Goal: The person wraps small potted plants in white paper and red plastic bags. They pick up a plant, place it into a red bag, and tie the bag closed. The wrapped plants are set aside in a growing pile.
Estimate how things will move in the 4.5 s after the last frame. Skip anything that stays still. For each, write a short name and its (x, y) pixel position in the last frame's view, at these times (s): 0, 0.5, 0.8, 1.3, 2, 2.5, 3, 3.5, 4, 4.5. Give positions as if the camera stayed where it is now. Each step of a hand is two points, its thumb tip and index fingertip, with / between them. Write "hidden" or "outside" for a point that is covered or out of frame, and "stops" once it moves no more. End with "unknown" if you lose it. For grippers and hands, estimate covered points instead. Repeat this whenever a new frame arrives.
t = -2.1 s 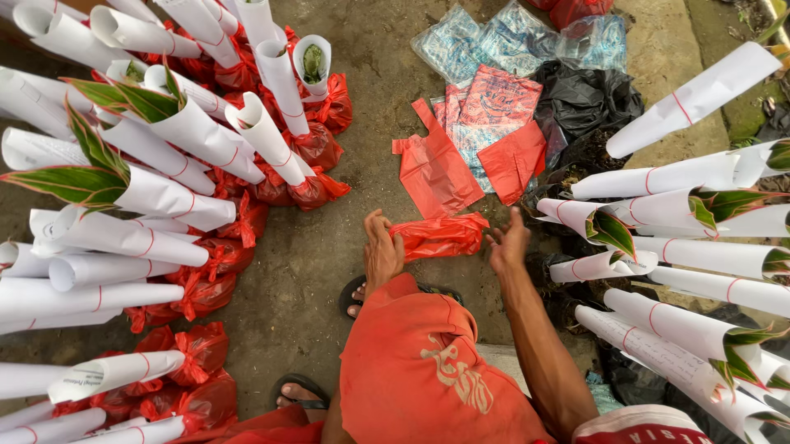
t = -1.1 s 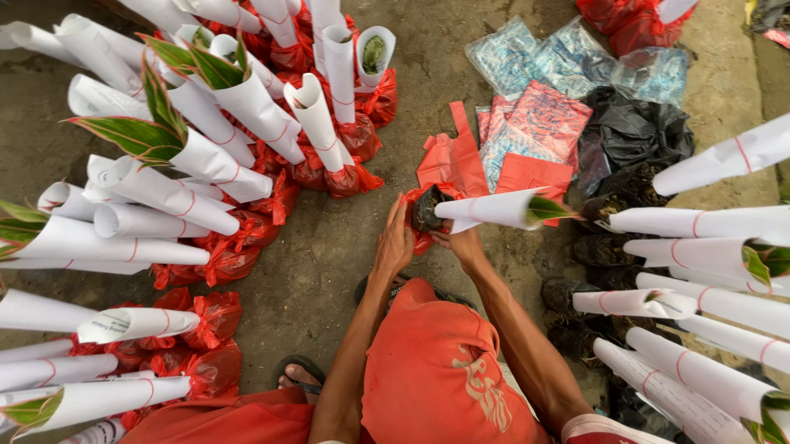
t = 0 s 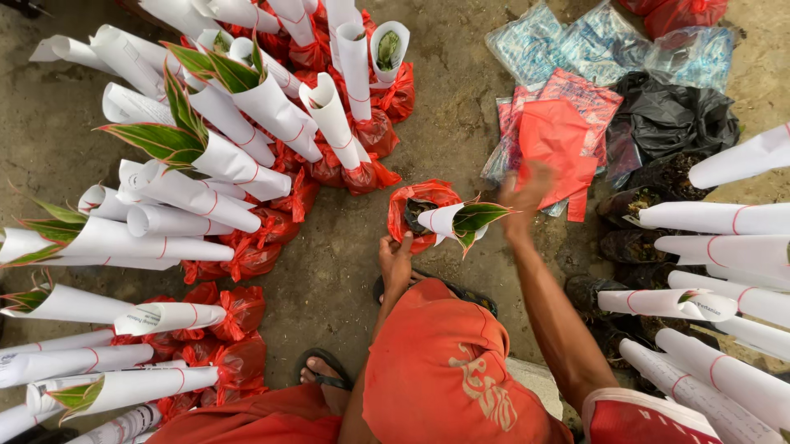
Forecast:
paper-wrapped plant with protruding leaves: (452, 221) (445, 211) (455, 217) (470, 222) (464, 215) (484, 294) (484, 300) (485, 304) (479, 301) (480, 287)
red plastic bag: (417, 212) (406, 220) (409, 225) (417, 217) (422, 215) (431, 226) (433, 223) stops
left hand: (409, 232)/(401, 234) (388, 219)/(381, 222) (383, 232)/(375, 247) (387, 201)/(399, 199) (407, 183)/(408, 173) (448, 238)/(433, 187) (446, 246)/(425, 197) (446, 237)/(432, 213) (441, 243)/(426, 227) (436, 246)/(431, 242)
right hand: (511, 177)/(523, 166) (466, 197)/(471, 191) (474, 196)/(478, 200) (482, 198)/(478, 187) (450, 182)/(455, 172) (460, 237)/(454, 232) (452, 234)/(446, 231) (450, 234)/(449, 234) (447, 248)/(449, 254) (451, 236)/(446, 238)

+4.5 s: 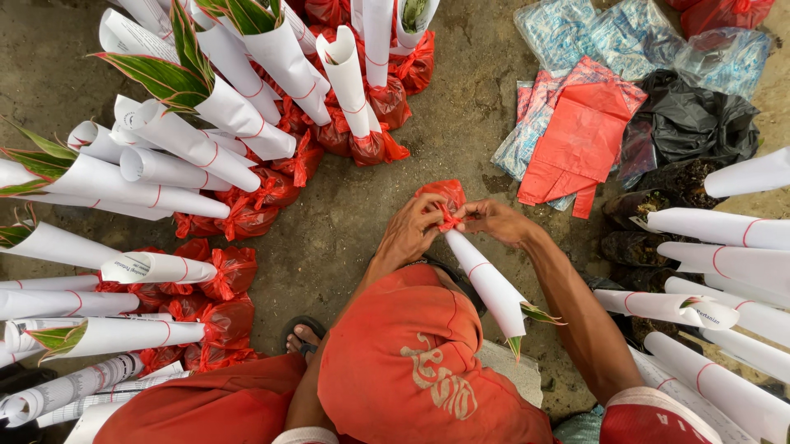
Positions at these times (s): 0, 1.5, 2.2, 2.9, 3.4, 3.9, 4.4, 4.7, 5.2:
paper-wrapped plant with protruding leaves: (484, 279) (479, 288) (482, 278) (476, 172) (415, 131) stops
red plastic bag: (442, 201) (448, 200) (445, 196) (427, 177) (399, 117) stops
red plastic bag: (585, 128) (585, 128) (585, 128) (585, 128) (585, 128) (571, 141) (516, 201) (468, 195) (471, 227)
left hand: (442, 230)/(438, 225) (453, 226)/(441, 187) (449, 222)/(453, 209) (402, 200)/(403, 197) (409, 199)/(413, 198) (428, 199)/(432, 196) (467, 197)/(474, 198) (480, 200)/(457, 212) (464, 193)/(461, 211)
right hand: (458, 222)/(453, 223) (460, 224)/(457, 219) (456, 208)/(452, 219) (427, 199)/(446, 166) (476, 140)/(479, 131) (561, 164)/(560, 169) (572, 186)/(568, 201) (489, 220)/(491, 215) (488, 216)/(487, 221)

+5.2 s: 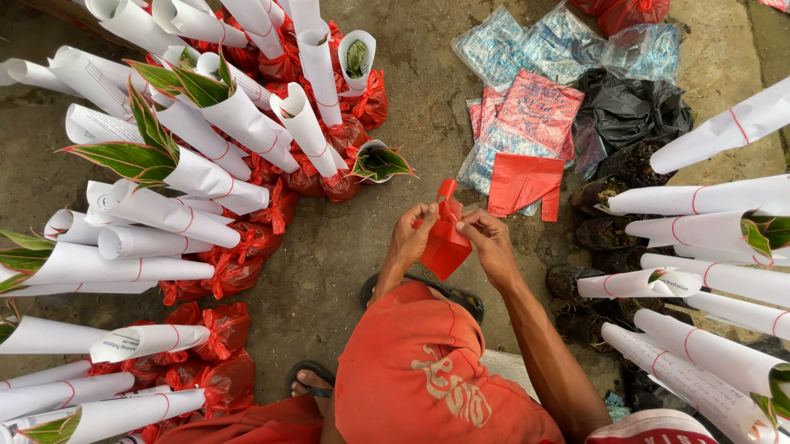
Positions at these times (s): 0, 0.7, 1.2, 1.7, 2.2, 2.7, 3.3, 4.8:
plant rolled in white paper: (628, 285) (628, 285) (628, 285) (628, 285) (628, 285) (628, 285) (628, 285) (533, 230)
red plastic bag: (446, 238) (452, 235) (444, 217) (458, 234) (442, 226) (450, 228) (449, 212) (452, 228)
left hand: (434, 208)/(436, 224) (445, 218)/(441, 219) (408, 202)/(410, 203) (432, 228)/(429, 212) (406, 218)/(403, 208) (418, 209)/(414, 204) (404, 224)/(402, 205) (423, 213)/(426, 225)
right hand: (461, 225)/(461, 229) (472, 217)/(472, 222) (466, 233)/(483, 207) (487, 219)/(485, 214) (482, 228)/(477, 224) (469, 227)/(509, 204) (500, 225)/(491, 222) (493, 251)/(478, 242)

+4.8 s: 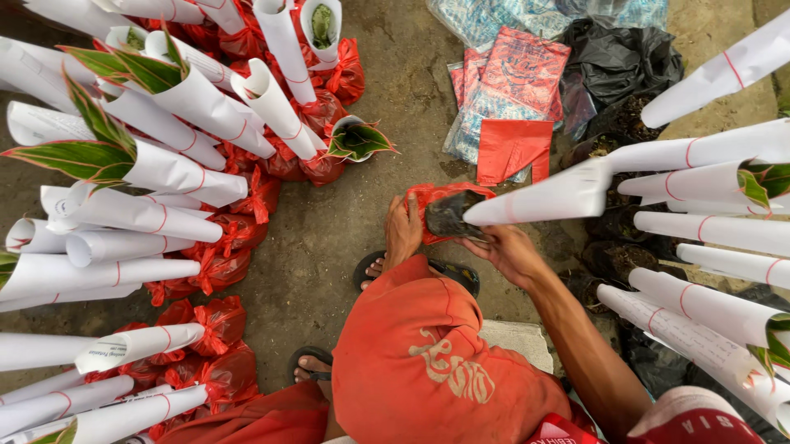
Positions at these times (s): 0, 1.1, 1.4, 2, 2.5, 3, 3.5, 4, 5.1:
plant rolled in white paper: (525, 203) (411, 187) (398, 183) (433, 216) (413, 184) (440, 212) (418, 174) (418, 170) (467, 280)
red plastic bag: (442, 207) (420, 208) (420, 189) (410, 197) (435, 188) (410, 195) (414, 195) (412, 187) (437, 210)
left hand: (412, 194)/(416, 205) (406, 216)/(384, 210) (368, 190)/(366, 205) (428, 239)/(424, 229) (388, 209)/(386, 193) (431, 233)/(435, 221) (393, 205)/(396, 206) (387, 172)/(378, 156) (439, 220)/(434, 189)
right hand: (486, 228)/(470, 219) (442, 186)/(444, 185) (462, 154)/(457, 164) (444, 216)/(443, 206) (484, 175)/(482, 176) (460, 201)/(453, 194) (467, 187)/(466, 181) (451, 149)/(454, 146) (458, 216)/(450, 211)

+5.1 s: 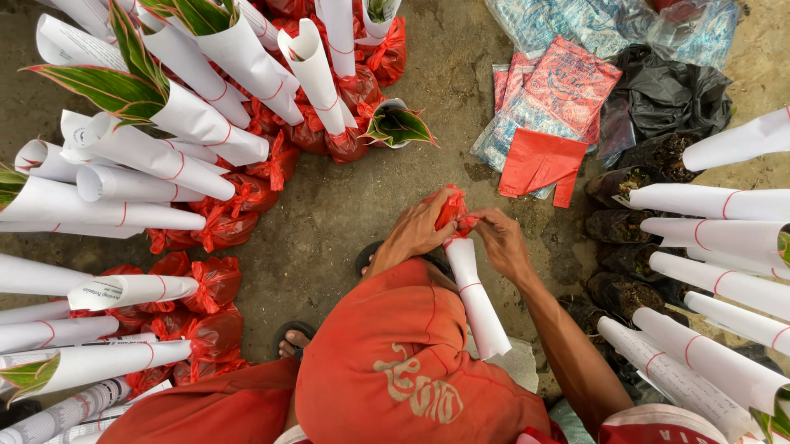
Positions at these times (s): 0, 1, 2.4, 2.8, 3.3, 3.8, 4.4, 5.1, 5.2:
plant rolled in white paper: (473, 290) (478, 299) (479, 287) (476, 291) (479, 287) (476, 277) (467, 268) (457, 253) (468, 266)
red plastic bag: (453, 213) (456, 215) (455, 207) (449, 208) (448, 206) (450, 205) (444, 200) (447, 196) (451, 201)
left hand: (454, 224)/(455, 191) (459, 228)/(461, 204) (452, 224)/(452, 194) (449, 225)/(454, 202) (447, 224)/(457, 210) (446, 219)/(447, 212) (432, 210)/(425, 211) (444, 205)/(429, 185) (451, 214)/(441, 191)
right hand: (473, 223)/(466, 216) (475, 222)/(470, 211) (462, 211)/(465, 214) (455, 227)/(457, 223) (468, 221)/(462, 224) (474, 204)/(469, 208) (480, 198)/(476, 208) (464, 210)/(461, 206) (465, 218)/(458, 213)

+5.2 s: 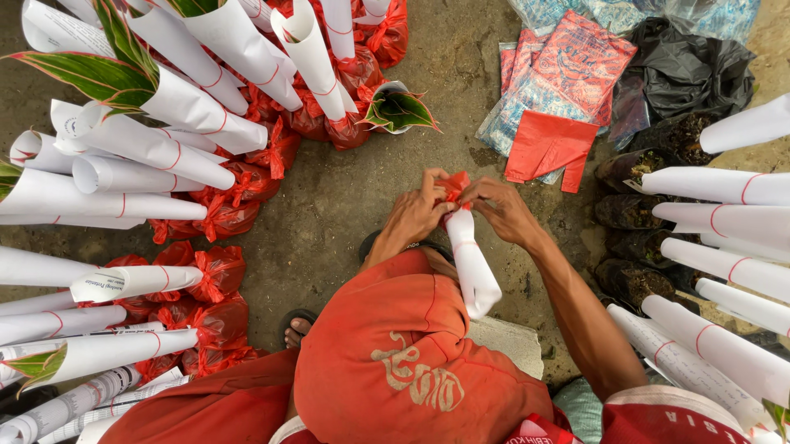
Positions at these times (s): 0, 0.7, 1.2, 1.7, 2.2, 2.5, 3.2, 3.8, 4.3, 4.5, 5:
plant rolled in white paper: (470, 257) (472, 268) (475, 267) (479, 258) (441, 205) (326, 202) (272, 151) stops
red plastic bag: (454, 190) (455, 189) (454, 191) (456, 188) (421, 182) (336, 170) (312, 162) stops
red plastic bag: (551, 146) (551, 146) (551, 146) (551, 146) (551, 146) (551, 146) (548, 144) (527, 160) (499, 170) (448, 203) (454, 196)
left hand: (454, 203)/(444, 180) (455, 210)/(444, 185) (459, 212)/(459, 200) (443, 201)/(449, 195) (381, 185)/(391, 187) (327, 213)/(335, 213) (384, 196)/(381, 198) (421, 191)/(418, 186) (465, 189)/(465, 192) (462, 187)/(453, 195) (436, 184)/(433, 174)
right hand: (469, 207)/(461, 203) (465, 200)/(463, 200) (471, 196)/(464, 204) (475, 189)/(475, 185) (415, 209)/(419, 192) (348, 202)/(343, 160) (541, 174)/(537, 147) (541, 162)/(544, 162) (557, 148)/(572, 143) (470, 212)/(481, 194) (491, 195)/(486, 202)

